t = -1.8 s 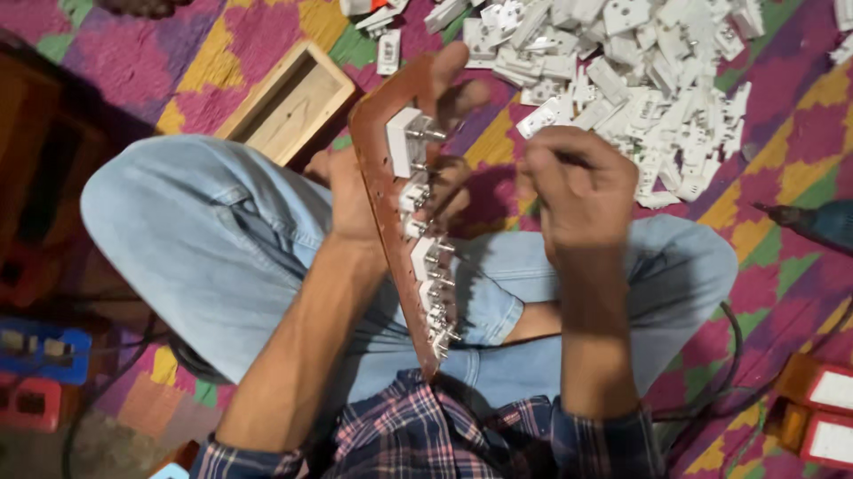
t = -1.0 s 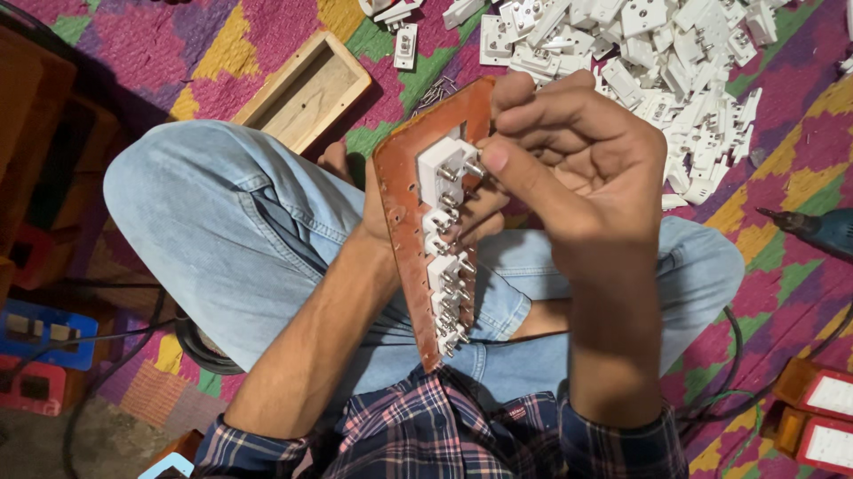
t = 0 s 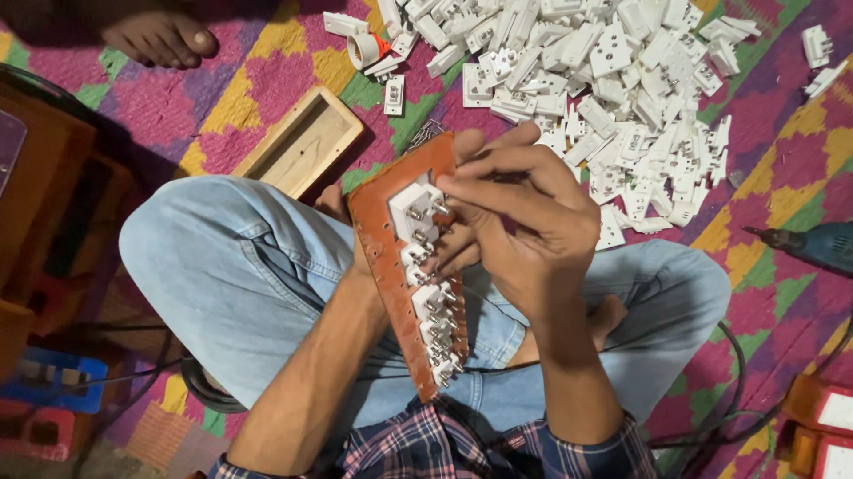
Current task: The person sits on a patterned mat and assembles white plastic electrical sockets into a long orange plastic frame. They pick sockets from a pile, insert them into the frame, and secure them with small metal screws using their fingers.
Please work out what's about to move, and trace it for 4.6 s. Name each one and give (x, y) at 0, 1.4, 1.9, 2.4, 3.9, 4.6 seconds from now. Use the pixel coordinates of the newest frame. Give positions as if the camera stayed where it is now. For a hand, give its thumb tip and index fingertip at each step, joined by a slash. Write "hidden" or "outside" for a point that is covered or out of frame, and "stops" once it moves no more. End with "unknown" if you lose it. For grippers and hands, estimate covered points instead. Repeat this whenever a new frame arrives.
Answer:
long orange frame with white sockets: (413, 263) (415, 264) (406, 248) (403, 245) (408, 256) (408, 242)
left hand: (415, 164)/(492, 149) (389, 182)/(482, 154) (376, 151)/(420, 96) (375, 151)/(430, 101) (397, 156)/(466, 128) (367, 157)/(413, 118)
right hand: (453, 188)/(449, 174) (452, 192)/(462, 170) (490, 181)/(480, 173) (484, 191)/(480, 180) (439, 221)/(444, 194) (467, 158)/(465, 148)

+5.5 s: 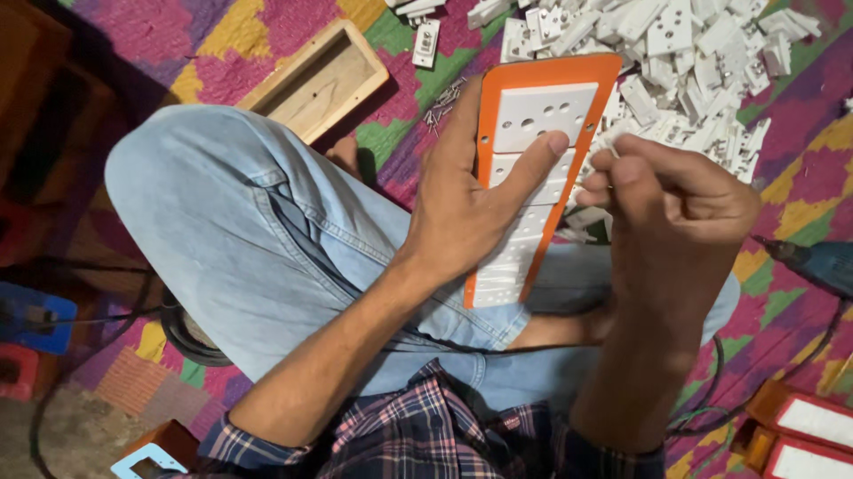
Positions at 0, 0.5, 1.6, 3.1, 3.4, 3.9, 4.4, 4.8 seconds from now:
long orange frame with white sockets: (530, 180) (535, 188) (487, 247) (497, 260) (486, 263) (491, 260) (471, 232) (486, 217)
small metal screw: (613, 152) (581, 150) (562, 161) hidden hidden hidden hidden hidden
left hand: (554, 145)/(533, 94) (558, 160)/(536, 101) (508, 142)/(569, 100) (533, 146)/(576, 126) (533, 149)/(578, 125) (545, 143)/(593, 123) (502, 132)/(488, 95) (516, 169)/(496, 109)
right hand: (630, 156)/(626, 142) (597, 128)/(608, 115) (588, 171)/(611, 161) (599, 144)/(605, 160) (615, 144)/(619, 138) (564, 195)/(629, 193) (513, 127)/(476, 118) (504, 118)/(474, 106)

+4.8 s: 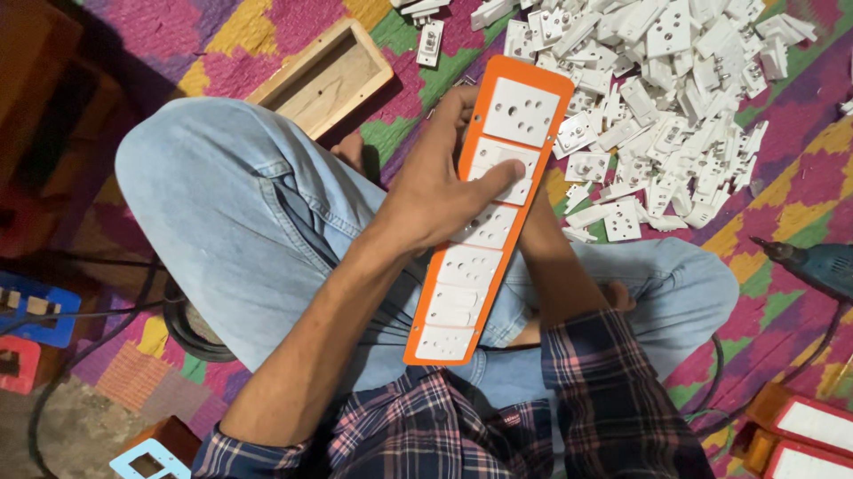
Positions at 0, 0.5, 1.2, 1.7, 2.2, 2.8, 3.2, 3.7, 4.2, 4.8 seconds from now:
long orange frame with white sockets: (488, 213) (481, 213) (489, 210) (489, 209) (465, 201) (462, 241) (471, 254) stops
small metal screw: hidden hidden (539, 172) (523, 179) (521, 181) (519, 185) (532, 203) (533, 198) hidden hidden
left hand: (518, 165)/(499, 106) (506, 164)/(487, 105) (517, 172)/(500, 93) (514, 171)/(489, 96) (505, 159)/(469, 78) (486, 167)/(548, 133) (502, 174)/(563, 165) (503, 170)/(561, 152) (502, 155)/(548, 141) (502, 160)/(551, 140)
right hand: (505, 118)/(476, 107) (500, 101)/(465, 108) (546, 178)/(553, 163) (546, 176)/(540, 179) (532, 189)/(529, 173) (550, 197)/(560, 180) (536, 198)/(548, 180) (528, 199)/(550, 184) (537, 191)/(550, 173) (535, 191)/(551, 171)

